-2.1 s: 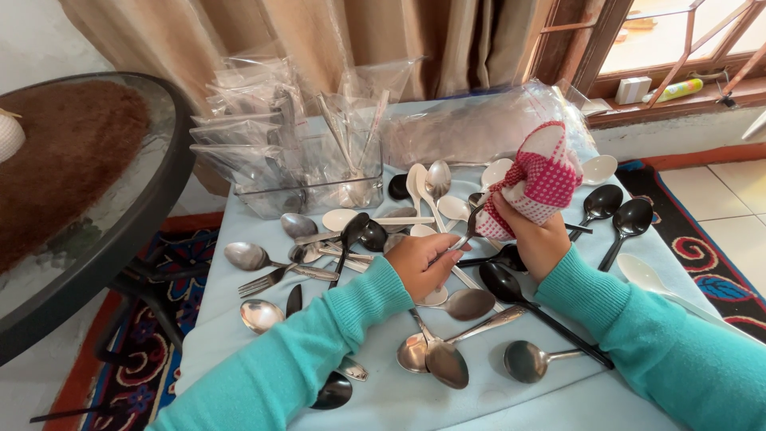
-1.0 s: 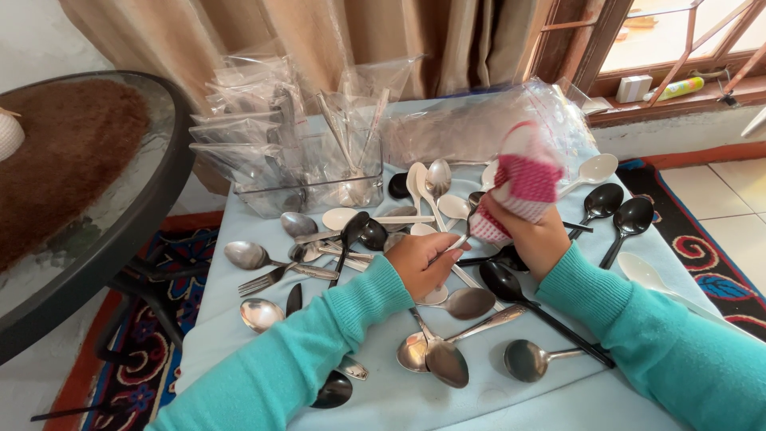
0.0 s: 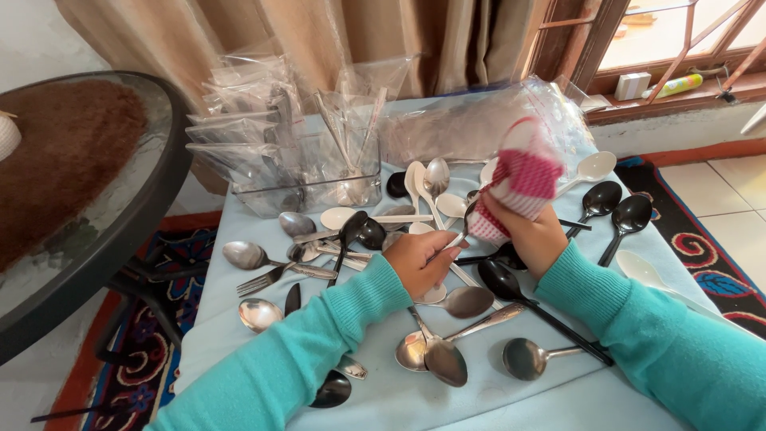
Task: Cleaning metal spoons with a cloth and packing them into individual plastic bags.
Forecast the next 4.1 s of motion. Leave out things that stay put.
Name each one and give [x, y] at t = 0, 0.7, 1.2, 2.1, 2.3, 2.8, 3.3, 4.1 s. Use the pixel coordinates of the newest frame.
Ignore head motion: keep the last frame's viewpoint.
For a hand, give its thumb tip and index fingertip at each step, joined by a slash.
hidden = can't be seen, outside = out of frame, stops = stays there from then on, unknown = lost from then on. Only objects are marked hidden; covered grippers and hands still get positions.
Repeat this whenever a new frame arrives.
red and white checkered cloth: [518, 183] [461, 207] [452, 253] [433, 264] stops
pair of metal spoons: [461, 237] [370, 178] [421, 195] [419, 192] [411, 189] [414, 191] [417, 189] [429, 196]
clear plastic bag: hidden hidden hidden hidden hidden [476, 127] [478, 103] [421, 179]
left hand: [453, 248]/[463, 242] [373, 192]/[387, 180] [422, 208]/[435, 204] [420, 206]/[431, 199] [412, 206]/[425, 198] [416, 205]/[427, 198] [418, 208]/[428, 200] [427, 214]/[436, 203]
right hand: [482, 201]/[488, 178] [471, 235]/[490, 168] [462, 245]/[451, 226] [455, 250]/[452, 230] [462, 206]/[460, 196] [457, 178]/[456, 156] [465, 175]/[476, 109] [422, 199]/[435, 220]

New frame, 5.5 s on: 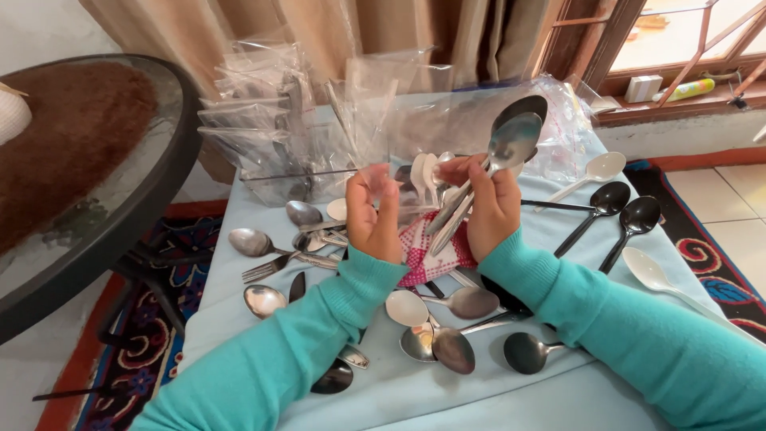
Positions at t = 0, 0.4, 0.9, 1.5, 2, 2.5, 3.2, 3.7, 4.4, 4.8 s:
pair of metal spoons: [485, 174] [467, 174] [448, 187] [463, 174] [472, 171] [425, 216] [424, 210] [386, 180] [374, 216] [382, 233]
clear plastic bag: [405, 138] [360, 142] [370, 153] [394, 145] [382, 139] [358, 136] [369, 151] [342, 143] [353, 201] [382, 233]
left hand: [389, 184]/[382, 165] [367, 145]/[338, 155] [340, 130]/[330, 148] [345, 134]/[368, 127] [390, 158]/[409, 153] [365, 144]/[378, 133] [399, 175]/[407, 212] [360, 169]/[372, 175] [446, 219]/[426, 160] [446, 217]/[402, 143]
right hand: [476, 161]/[461, 172] [462, 167]/[442, 170] [417, 198]/[418, 188] [436, 177]/[437, 175] [461, 163]/[444, 148] [409, 214]/[399, 214] [407, 205]/[433, 245] [435, 188]/[419, 189] [438, 212]/[450, 156] [422, 211]/[448, 159]

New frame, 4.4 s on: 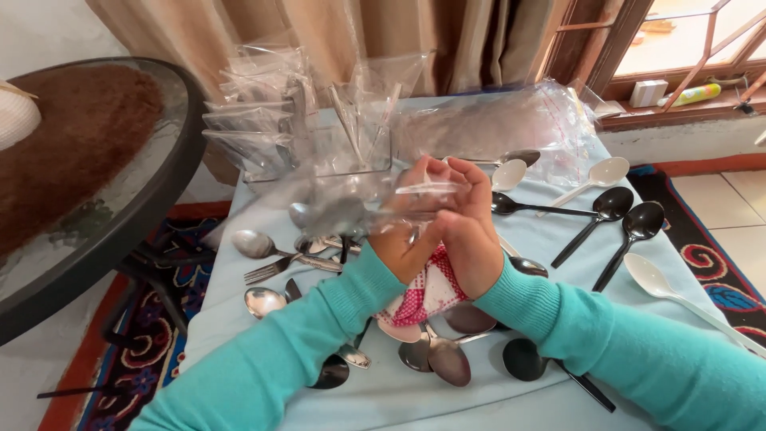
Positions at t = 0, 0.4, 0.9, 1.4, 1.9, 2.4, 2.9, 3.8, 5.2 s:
pair of metal spoons: [373, 219] [382, 236] [418, 189] [399, 178] [490, 225] [474, 233] [449, 207] [423, 214] [437, 214]
clear plastic bag: [353, 204] [382, 236] [405, 179] [433, 142] [511, 172] [494, 171] [438, 133] [403, 153] [426, 183]
left hand: [445, 223]/[425, 163] [445, 220]/[402, 147] [444, 223]/[421, 160] [418, 207]/[431, 184] [430, 232]/[451, 198] [468, 249]/[468, 236] [448, 220]/[441, 205] [363, 142]/[384, 154] [367, 157]/[377, 140]
right hand: [437, 215]/[450, 160] [421, 215]/[448, 163] [479, 139]/[518, 115] [492, 68]/[500, 7] [523, 122]/outside [505, 114]/outside [484, 124]/[469, 33] [441, 142]/[413, 93] [445, 151]/[435, 136]

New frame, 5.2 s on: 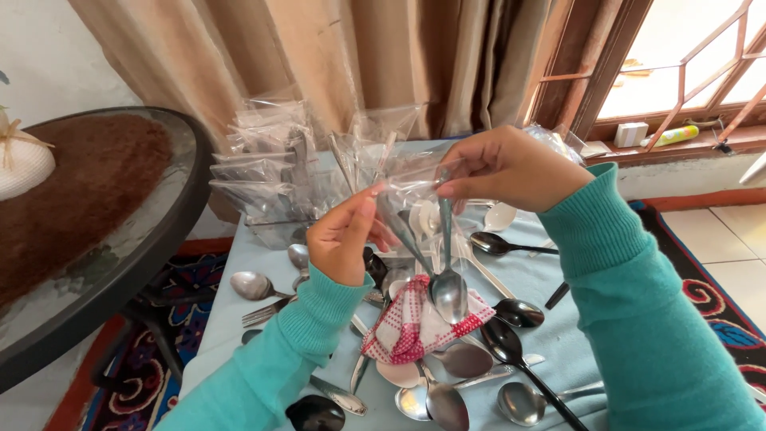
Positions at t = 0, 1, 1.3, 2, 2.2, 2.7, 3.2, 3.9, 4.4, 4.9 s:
pair of metal spoons: [436, 257] [406, 116] [404, 62] [378, 157] [364, 192] [358, 191] [342, 202] [360, 200] [365, 192] [366, 189]
clear plastic bag: [425, 227] [413, 104] [417, 47] [380, 136] [364, 175] [358, 174] [343, 186] [363, 184] [379, 173] [379, 177]
left hand: [368, 203]/[378, 187] [426, 258]/[432, 266] [427, 261]/[436, 264] [431, 262]/[436, 258] [431, 263]/[437, 263] [415, 249]/[421, 229] [357, 208]/[299, 176] [369, 219]/[325, 195] [349, 202]/[284, 168] [381, 207]/[398, 168]
right hand: [442, 198]/[432, 184] [456, 104]/[459, 107] [484, 35]/[490, 67] [411, 101]/[421, 96] [368, 143]/[380, 140] [366, 151]/[366, 141] [378, 158]/[350, 165] [372, 182]/[371, 171] [389, 150]/[386, 140] [369, 180]/[365, 159]

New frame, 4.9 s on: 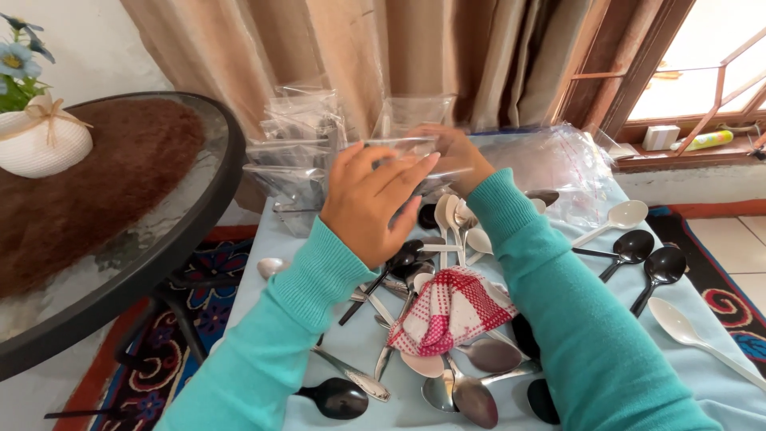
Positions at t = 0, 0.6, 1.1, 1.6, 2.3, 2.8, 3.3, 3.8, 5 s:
pair of metal spoons: [397, 180] [399, 176] [403, 193] [404, 195] [402, 197] [398, 195] [388, 182] [388, 171] [380, 185]
clear plastic bag: [413, 168] [412, 172] [412, 186] [408, 185] [402, 189] [398, 185] [386, 178] [390, 162] [384, 161]
clear bag of metal spoons: [414, 122] [414, 122] [414, 122] [414, 122] [406, 142] [402, 172] [393, 175] [393, 159] [383, 158]
left hand: [416, 197]/[437, 158] [394, 182]/[398, 174] [395, 185]/[387, 132] [392, 177]/[392, 160] [382, 177]/[373, 155] [384, 176]/[353, 137] [362, 193]/[329, 129] [380, 195]/[347, 149] [434, 255]/[430, 252]
right hand: [402, 171]/[398, 150] [411, 144]/[411, 136] [413, 170]/[393, 168] [427, 137]/[431, 106] [407, 151]/[409, 142] [422, 155]/[402, 160] [398, 158]/[378, 156] [396, 164]/[400, 158] [381, 155]/[392, 118]

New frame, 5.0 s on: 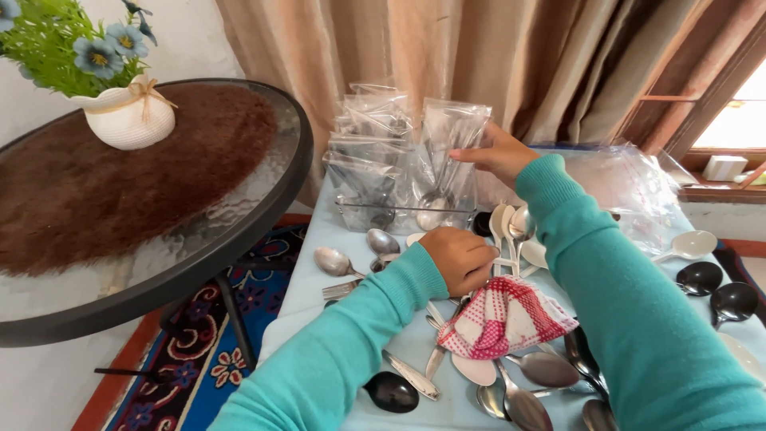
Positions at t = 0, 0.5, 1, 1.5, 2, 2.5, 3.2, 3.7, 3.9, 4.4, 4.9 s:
red and white checkered cloth: [503, 317] [503, 317] [511, 303] [635, 232] [615, 262] stops
metal spoon: [519, 237] [519, 237] [519, 237] [519, 237] [519, 237] [519, 237] [519, 237] [533, 261] [534, 262] [542, 259] [555, 214]
metal spoon: [440, 347] [440, 347] [440, 347] [440, 347] [440, 347] [440, 347] [440, 347] [469, 334] [465, 330] [514, 285] [543, 246]
left hand: [493, 264]/[488, 260] [494, 262]/[487, 259] [489, 257]/[481, 257] [490, 265]/[497, 253] [491, 279]/[489, 263] [488, 265]/[488, 259] [487, 269]/[494, 256] [496, 300]/[464, 274] [488, 303]/[453, 284] [491, 229]/[488, 241] [478, 201]/[485, 212]
right hand: [448, 158]/[459, 124] [524, 238]/[526, 199] [530, 316]/[532, 283] [646, 251]/[662, 234] [541, 305]/[529, 283] [525, 331]/[511, 297] [530, 334]/[508, 304] [539, 314]/[534, 297] [542, 309]/[534, 290] [566, 297]/[548, 287] [588, 285]/[586, 263]

